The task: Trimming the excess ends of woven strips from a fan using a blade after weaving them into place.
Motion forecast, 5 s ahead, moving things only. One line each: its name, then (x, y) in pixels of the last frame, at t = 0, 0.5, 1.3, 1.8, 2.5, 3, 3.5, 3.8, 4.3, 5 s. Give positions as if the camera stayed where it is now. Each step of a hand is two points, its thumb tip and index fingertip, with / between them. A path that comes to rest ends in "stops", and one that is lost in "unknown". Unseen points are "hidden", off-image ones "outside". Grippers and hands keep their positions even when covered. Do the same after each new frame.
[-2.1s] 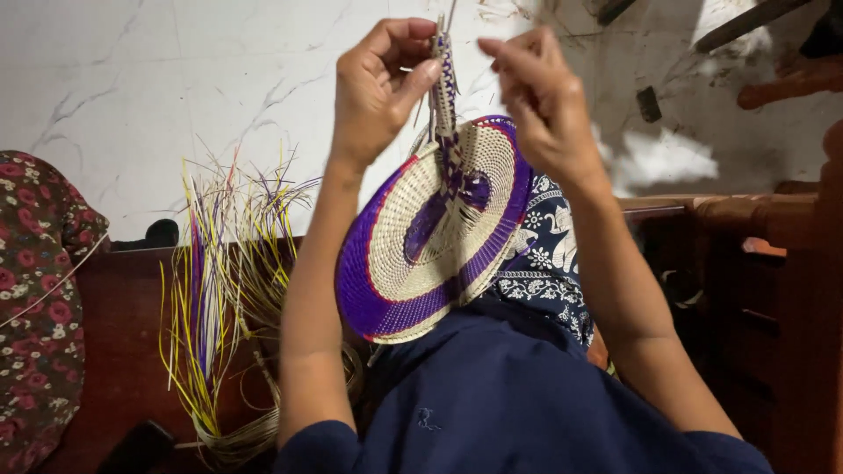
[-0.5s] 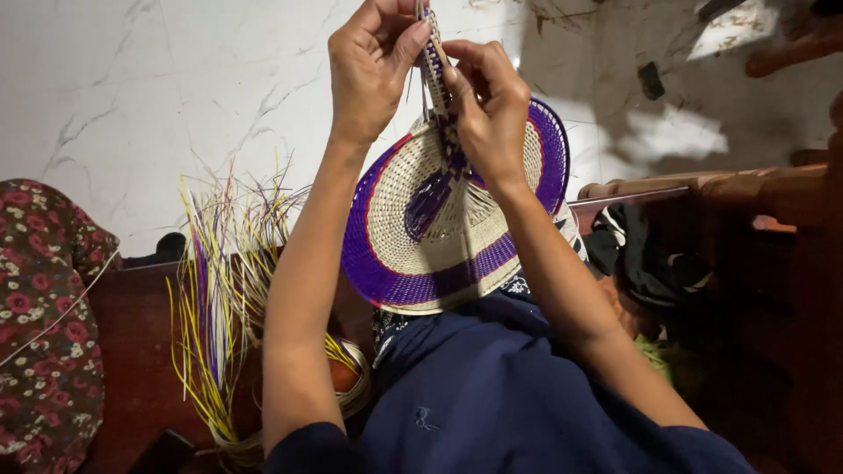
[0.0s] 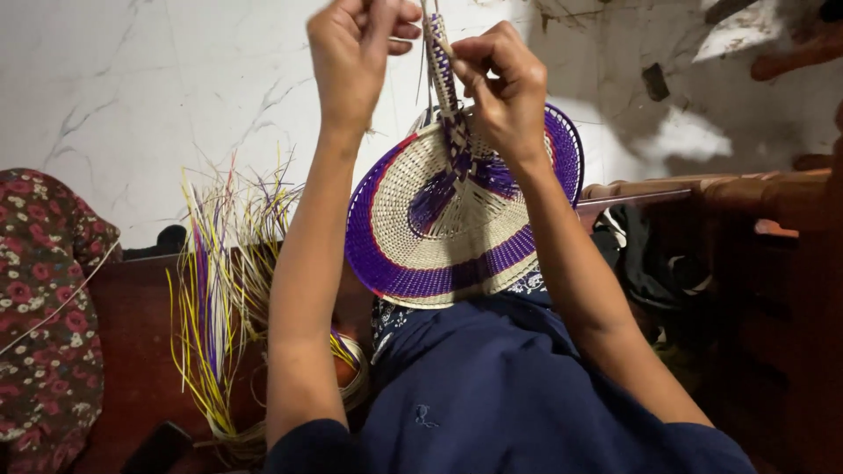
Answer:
small pointed wooden pick: (448, 50) (445, 52) (468, 57) (468, 63) (468, 71) hidden hidden hidden hidden (461, 64)
left hand: outside/(414, 10) (441, 50)/(433, 48) (447, 44)/(442, 44) (447, 43)/(419, 12) (444, 34)/(427, 18) (443, 37)/(423, 40) (430, 38)/(420, 22) (453, 63)/(452, 63) (434, 39)/(428, 44) (443, 46)/(436, 56)
right hand: (454, 58)/(456, 59) (446, 58)/(448, 55) (456, 70)/(464, 53) (455, 55)/(463, 62) (476, 76)/(465, 47) (472, 75)/(455, 54) (464, 62)/(456, 53) (462, 56)/(455, 48) (464, 53)/(455, 49) (475, 66)/(454, 54)

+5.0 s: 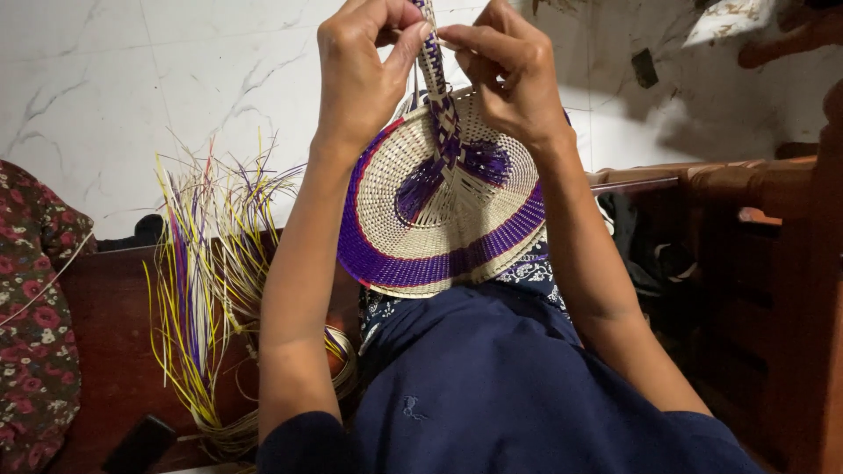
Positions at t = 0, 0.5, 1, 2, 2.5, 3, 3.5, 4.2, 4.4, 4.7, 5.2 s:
purple and cream woven fan: (452, 184) (460, 184) (457, 179) (451, 171) (459, 170) (458, 171) (450, 167) (445, 168) (445, 170) (442, 169) (455, 168)
small pointed wooden pick: (448, 45) (461, 32) (472, 37) (489, 46) hidden hidden hidden hidden hidden hidden hidden
left hand: (429, 24)/(421, 35) (449, 23)/(444, 24) unknown
right hand: (463, 47)/(440, 33) (450, 29)/(462, 33) (555, 26)/(528, 21) (498, 59)/(486, 36) (472, 47)/(455, 15) (459, 42)/(451, 17) (454, 36)/(440, 24) (451, 29)/(440, 27) (457, 28)/(441, 27) (452, 39)/(433, 33) (456, 35)/(458, 43)

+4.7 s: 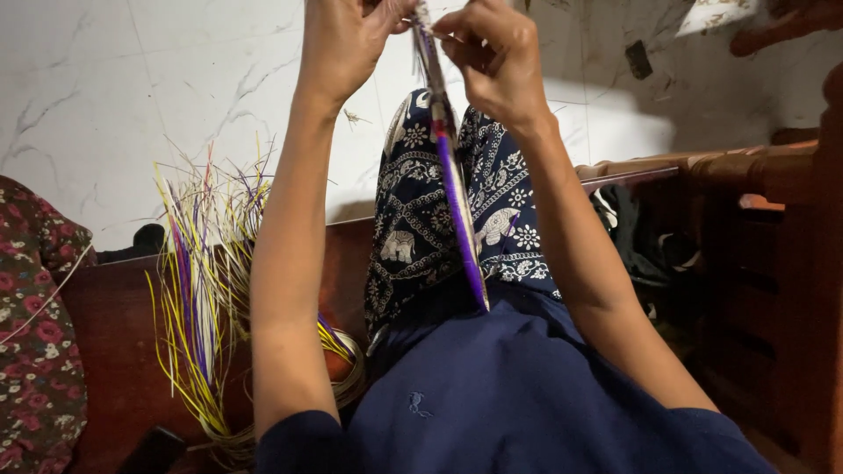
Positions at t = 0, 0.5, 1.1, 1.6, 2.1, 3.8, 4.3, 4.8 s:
purple and cream woven fan: (449, 166) (462, 164) (475, 165) (475, 163) (477, 163) (450, 167) stops
left hand: outside (452, 0)/outside (460, 20)/(458, 11) outside outside unknown
right hand: (455, 35)/(436, 29) (459, 30)/(461, 39) (476, 44)/(479, 63) (482, 42)/(476, 13) (482, 42)/(474, 12) (454, 36)/(437, 27) (450, 46)/(435, 30) (433, 32)/(439, 33)

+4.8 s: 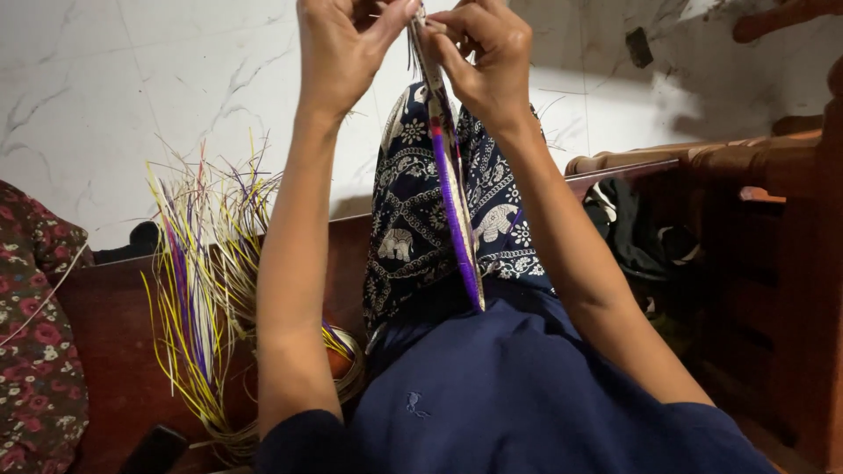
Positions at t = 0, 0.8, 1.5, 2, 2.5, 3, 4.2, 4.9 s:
purple and cream woven fan: (447, 165) (450, 165) (447, 166) (444, 171) (449, 171) (454, 168) (463, 162) (477, 163)
left hand: (419, 1)/outside (423, 10)/(422, 2) (422, 1)/(419, 13) (409, 8)/(412, 3) (419, 22)/(417, 9) (436, 34)/(431, 13) (451, 39)/outside (471, 38)/outside
right hand: (425, 27)/(431, 28) (496, 31)/(478, 50) (451, 35)/(432, 12) (431, 26)/(434, 21) (426, 42)/(432, 26) (446, 47)/(453, 26) (452, 31)/(482, 36) (468, 12)/(502, 28)

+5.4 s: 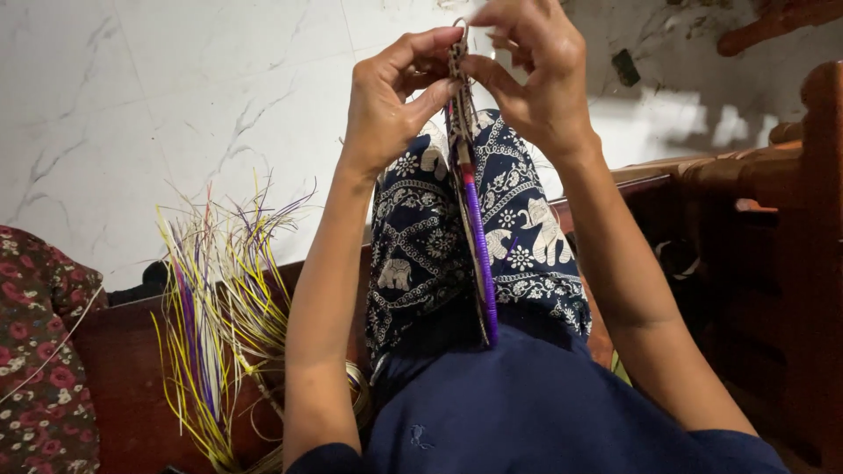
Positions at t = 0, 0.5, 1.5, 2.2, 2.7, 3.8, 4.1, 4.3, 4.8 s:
purple and cream woven fan: (470, 196) (472, 194) (433, 203) (435, 196) (470, 188) (504, 178) (502, 181) (503, 184) (497, 187)
small pointed wooden pick: hidden hidden hidden (426, 72) (481, 49) (540, 22) (539, 21) (533, 28) (548, 21)
left hand: (461, 83)/(460, 33) (469, 78)/(462, 42) (391, 67)/(387, 37) (407, 73)/(401, 32) (458, 50)/(457, 12) (523, 30)/outside (519, 37)/outside (520, 42)/outside (506, 46)/(512, 11)
right hand: (460, 55)/(478, 38) outside/(532, 25) (405, 107)/(409, 121) (440, 84)/(427, 61) (487, 56)/(478, 33) (555, 25)/(543, 12) (551, 26)/(540, 15) (542, 33)/(533, 19) (552, 32)/(545, 15)

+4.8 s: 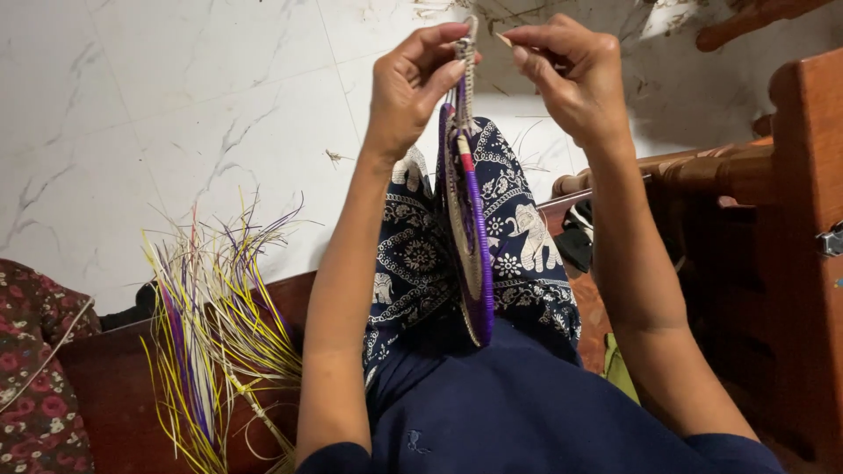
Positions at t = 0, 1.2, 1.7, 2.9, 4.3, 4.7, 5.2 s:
purple and cream woven fan: (468, 204) (461, 205) (460, 206) (442, 204) (434, 205) (415, 209) (406, 215)
small pointed wooden pick: (506, 41) (468, 68) (460, 65) (434, 72) (410, 80) (388, 86) (372, 89)
left hand: (466, 68)/(468, 34) (448, 62)/(438, 25) (449, 64)/(439, 26) (417, 77)/(409, 38) (402, 84)/(387, 42) (382, 95)/(366, 56) (349, 31)/(338, 73)
right hand: (510, 51)/(503, 35) (476, 79)/(468, 59) (465, 73)/(457, 49) (447, 84)/(432, 62) (425, 93)/(412, 68) (401, 92)/(392, 78) (386, 97)/(377, 84)

